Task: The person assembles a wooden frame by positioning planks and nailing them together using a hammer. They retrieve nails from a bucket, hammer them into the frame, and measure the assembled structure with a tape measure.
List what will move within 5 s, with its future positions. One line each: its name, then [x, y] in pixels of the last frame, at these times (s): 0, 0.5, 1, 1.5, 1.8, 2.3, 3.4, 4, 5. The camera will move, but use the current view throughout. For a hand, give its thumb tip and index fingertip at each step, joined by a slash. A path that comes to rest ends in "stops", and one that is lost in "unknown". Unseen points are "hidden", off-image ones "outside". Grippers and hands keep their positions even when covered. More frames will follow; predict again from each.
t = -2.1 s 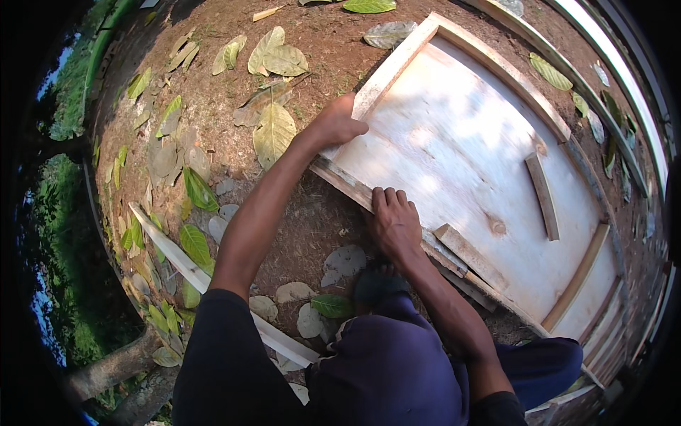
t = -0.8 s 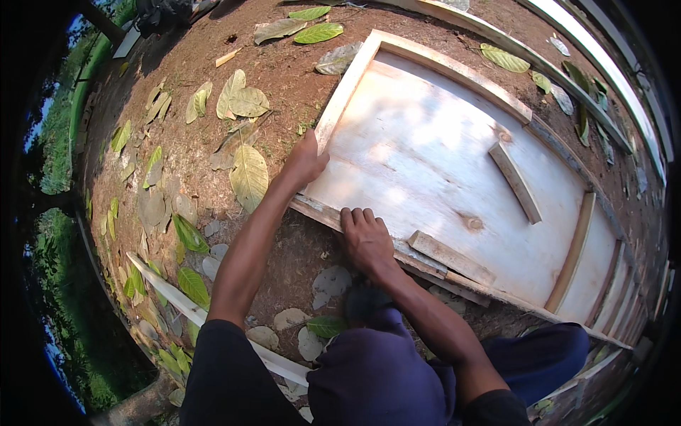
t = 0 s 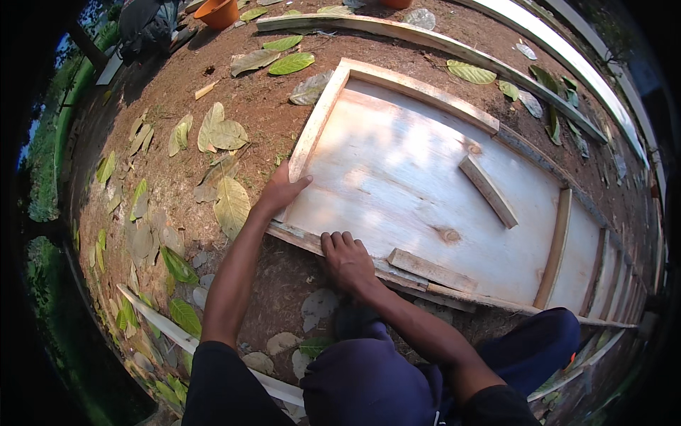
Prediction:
hammer with wooden handle: hidden hidden hidden hidden [511, 351] [484, 340] [336, 398] [367, 413] outside
pale wooden frame plank: [316, 121] [316, 140] [311, 135] [292, 128] [332, 116] hidden hidden hidden [306, 147]
left hand: [307, 180]/[297, 167] [303, 183]/[303, 178] [294, 176]/[293, 172] [277, 162]/[274, 152] [335, 151]/[325, 130] [463, 149]/[472, 116] [395, 340]/[417, 293] outside outside
right hand: [325, 260]/[328, 239] [381, 216]/[390, 198] [490, 210]/[498, 191] [531, 282]/[531, 285] [530, 358]/[532, 356] [477, 369]/[482, 368] outside outside outside

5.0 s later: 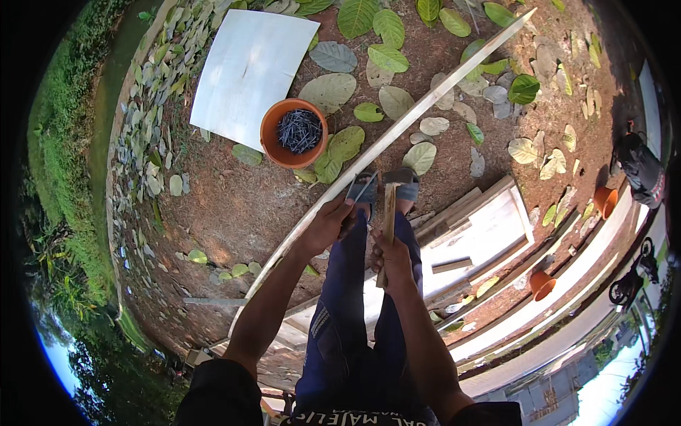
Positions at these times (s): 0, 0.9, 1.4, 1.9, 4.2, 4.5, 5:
hammer with wooden handle: [389, 218] [442, 248] [393, 263] [385, 259] [547, 285] [542, 277] [534, 273]
handful of steel nails: [359, 192] [424, 279] [385, 295] [374, 290] hidden [541, 276] [538, 269]
long steel nail: hidden hidden hidden hidden [620, 270] [542, 272] [546, 261]
left hand: [350, 197]/[349, 216] [329, 198]/[336, 212] [298, 155]/[293, 157] [306, 147]/[297, 140] [603, 265]/[599, 263] [544, 271]/[540, 270] [541, 268]/[538, 265]
right hand: [377, 232]/[377, 240] [424, 268]/[426, 267] [386, 289]/[389, 287] [374, 288]/[377, 285] [541, 286]/[537, 285] [542, 280]/[538, 277] [538, 272]/[534, 270]

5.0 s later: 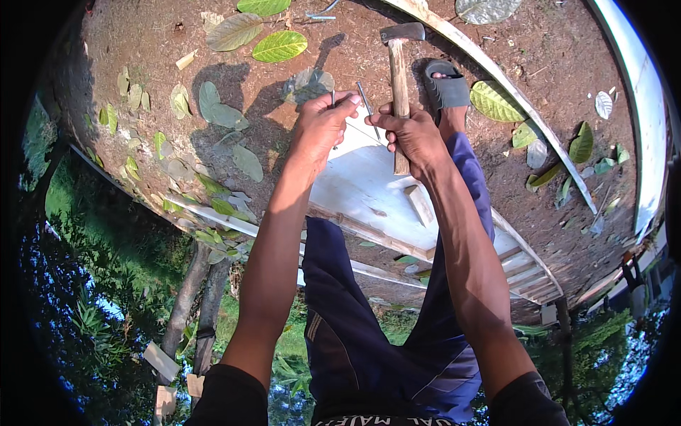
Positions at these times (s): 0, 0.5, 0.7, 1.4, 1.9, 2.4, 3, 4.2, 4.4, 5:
hammer with wooden handle: [399, 85] [403, 103] [409, 105] [387, 83] [397, 76] [379, 88] [451, 46] [373, 103] [442, 92] [391, 93]
pale wooden frame plank: [305, 146] [305, 146] [305, 146] [305, 146] [305, 146] [305, 146] [305, 146] [313, 134] [313, 139] [308, 153]
long steel nail: [333, 101] [339, 82] [345, 81] [350, 80] [349, 83] [344, 85] stops
left hand: [361, 102]/[362, 102] [342, 78]/[338, 81] [344, 77]/[340, 82] [348, 79]/[346, 74] [346, 82]/[344, 79] [343, 83]/[340, 81] [318, 90]/[316, 89] [323, 137]/[310, 130] [330, 141]/[316, 132] [330, 140]/[322, 127]
right hand: [372, 119]/[381, 113] [404, 118]/[405, 133] [419, 123]/[413, 138] [392, 101]/[395, 123] [402, 98]/[400, 115] [394, 99]/[395, 105] [449, 56]/[433, 78] [386, 123]/[392, 138] [443, 115]/[440, 140] [398, 114]/[399, 137]

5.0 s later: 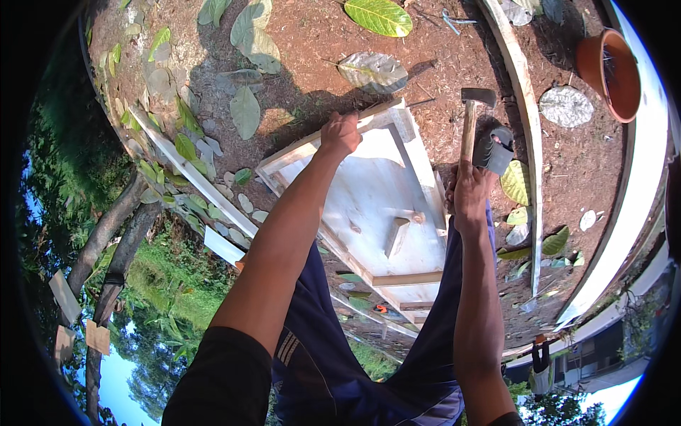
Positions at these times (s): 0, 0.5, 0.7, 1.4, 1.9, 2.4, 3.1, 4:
hammer with wooden handle: [469, 136] [624, 155] [457, 133] [525, 138] [500, 145] [492, 125] [633, 212] [561, 139]
pale wooden frame plank: [328, 136] [338, 132] [340, 130] [331, 131] stops
left hand: [358, 136]/[355, 118] [352, 137]/[346, 118] [351, 135]/[346, 118] [346, 135]/[340, 119] [340, 134]/[336, 116] [344, 136]/[339, 119] [343, 135]/[336, 119] [343, 136]/[341, 121]
right hand: [465, 159]/[451, 178] [606, 161]/[584, 154] [505, 154]/[492, 155] [527, 159]/[509, 170] [500, 175]/[489, 182] [503, 150]/[487, 162] [603, 190]/[588, 180] [550, 155]/[524, 156]

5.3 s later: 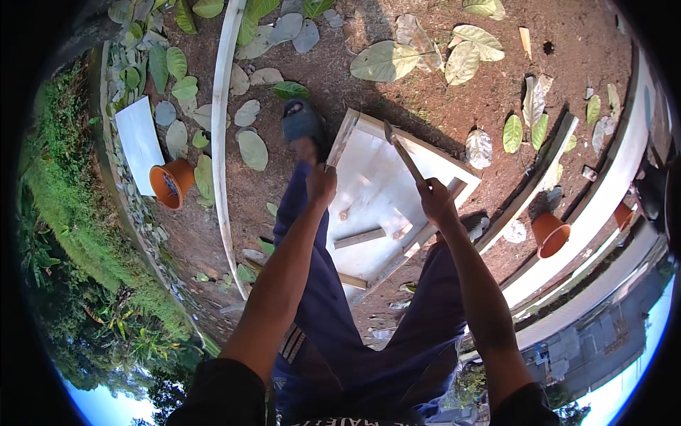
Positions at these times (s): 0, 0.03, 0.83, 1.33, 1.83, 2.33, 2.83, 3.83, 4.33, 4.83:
hammer with wooden handle: [409, 163] [409, 160] [402, 119] [419, 95] [356, 88] [310, 88] [273, 81] [389, 71] [334, 86] [308, 100]
left hand: [332, 169]/[329, 174] [331, 164]/[328, 170] [277, 143]/[278, 141] [337, 115]/[339, 113] [344, 108]/[347, 109] [351, 106]/[357, 108] [352, 106]/[359, 109] [388, 119]/[344, 135] [387, 121]/[348, 136] [389, 115]/[353, 117]
right hand: [420, 183]/[425, 184] [419, 176]/[422, 179] [413, 132]/[414, 142] [435, 106]/[441, 119] [374, 95]/[385, 105] [325, 88]/[340, 85] [285, 83]/[308, 76] [408, 88]/[421, 87] [353, 94]/[367, 90] [315, 96]/[334, 85]

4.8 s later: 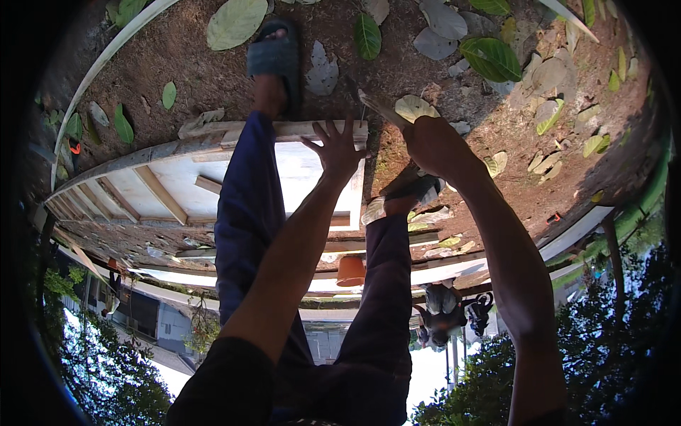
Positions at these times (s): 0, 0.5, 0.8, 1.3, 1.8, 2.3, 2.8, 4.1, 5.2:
hammer with wooden handle: [383, 109] [394, 96] [403, 68] [392, 117] [398, 112] [381, 98] [395, 96] [418, 44] [397, 121]
left hand: [372, 153]/[346, 114] [372, 154]/[343, 115] [370, 152]/[331, 117] [372, 154]/[332, 119] [367, 150]/[327, 116] [364, 153]/[326, 119] [368, 155]/[326, 119] [370, 156]/[330, 121] [362, 154]/[331, 123]
right hand: [400, 130]/[416, 142] [416, 124]/[421, 126] [416, 124]/[420, 124] [402, 130]/[416, 139] [411, 145]/[418, 151] [391, 134]/[398, 133] [400, 125]/[409, 136] [418, 68]/[424, 86] [400, 140]/[414, 146]

